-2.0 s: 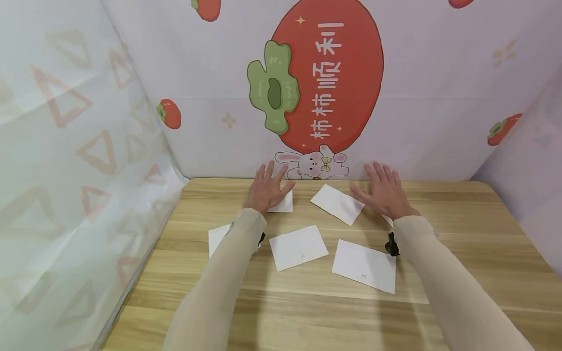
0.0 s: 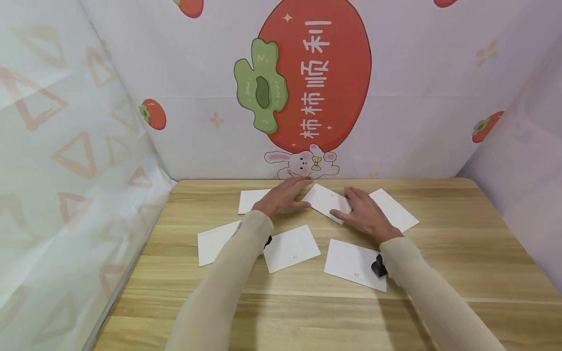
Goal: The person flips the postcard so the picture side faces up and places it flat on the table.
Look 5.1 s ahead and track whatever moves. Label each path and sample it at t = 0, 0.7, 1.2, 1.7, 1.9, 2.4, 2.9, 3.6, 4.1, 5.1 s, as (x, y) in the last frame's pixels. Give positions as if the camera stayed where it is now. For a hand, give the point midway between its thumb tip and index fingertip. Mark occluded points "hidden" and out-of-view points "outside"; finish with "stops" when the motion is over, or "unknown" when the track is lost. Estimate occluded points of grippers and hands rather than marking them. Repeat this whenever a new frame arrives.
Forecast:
left hand: (311, 194) (313, 199) (314, 199) (314, 199) (314, 200) (313, 205) (315, 207) (314, 210) (313, 211) (310, 208)
right hand: (340, 200) (337, 208) (338, 208) (338, 208) (338, 208) (339, 208) (341, 207) (346, 209) stops

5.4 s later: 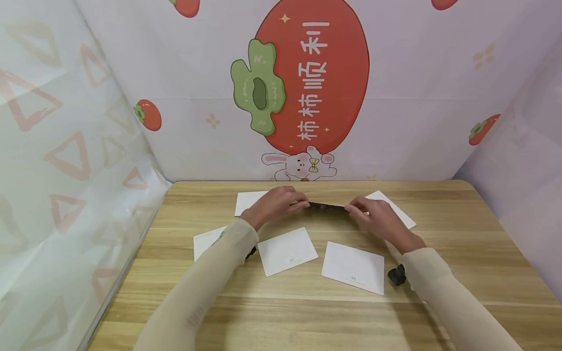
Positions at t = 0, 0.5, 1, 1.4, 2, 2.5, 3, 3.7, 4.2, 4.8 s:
right hand: (348, 210) (351, 202) (352, 199) (352, 197) (349, 197) (348, 200) (347, 201) (343, 207) (343, 209) (338, 211)

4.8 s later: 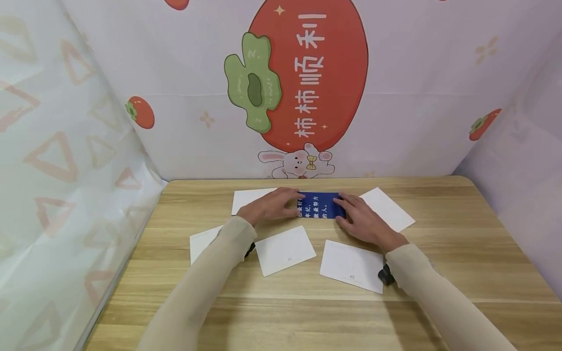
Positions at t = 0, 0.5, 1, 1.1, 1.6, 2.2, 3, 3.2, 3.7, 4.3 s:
left hand: (302, 206) (295, 211) (289, 216) (289, 218) (282, 230) (272, 248) (265, 263) (265, 264) stops
right hand: (336, 210) (325, 215) (312, 225) (311, 228) (301, 240) (297, 248) (299, 253) (299, 253) stops

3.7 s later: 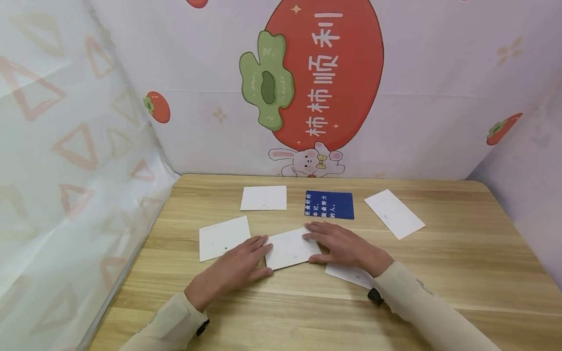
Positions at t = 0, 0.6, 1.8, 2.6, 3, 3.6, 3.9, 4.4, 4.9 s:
green postcard with white back: (292, 248) (291, 247) (289, 245) (288, 241) stops
left hand: (272, 260) (268, 262) (267, 254) (264, 241) (262, 236) (263, 237) (264, 235) (265, 237) (264, 240)
right hand: (307, 250) (310, 251) (310, 243) (308, 233) (307, 229) (308, 228) (307, 230) (306, 232) (306, 237)

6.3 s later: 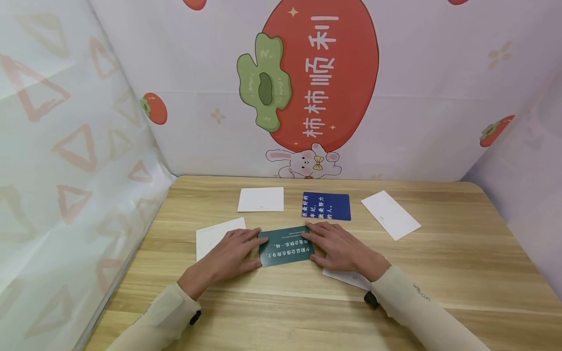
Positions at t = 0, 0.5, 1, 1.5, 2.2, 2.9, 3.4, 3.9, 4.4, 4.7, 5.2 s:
red postcard with white back: (350, 276) (350, 276) (350, 276) (350, 276) (350, 276) (350, 276) (362, 267) (363, 268) stops
left hand: (264, 252) (264, 254) (273, 253) (296, 257) (323, 261) (335, 265) stops
right hand: (307, 247) (311, 248) (322, 254) (335, 261) (355, 269) (370, 279) (374, 277) (374, 278) (382, 281) (385, 281) (389, 282)

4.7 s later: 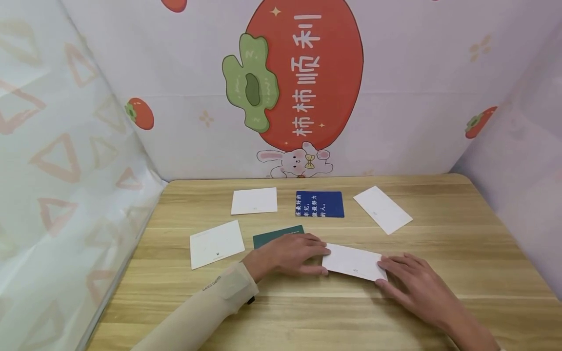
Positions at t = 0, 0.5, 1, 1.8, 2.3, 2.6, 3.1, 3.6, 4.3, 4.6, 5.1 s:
left hand: (329, 264) (328, 264) (329, 265) (330, 252) (331, 244) (330, 242) (331, 242) (330, 249) (331, 254) (331, 256) (332, 258)
right hand: (378, 276) (383, 276) (385, 275) (392, 265) (390, 253) (388, 251) (386, 248) (378, 260) (375, 266) stops

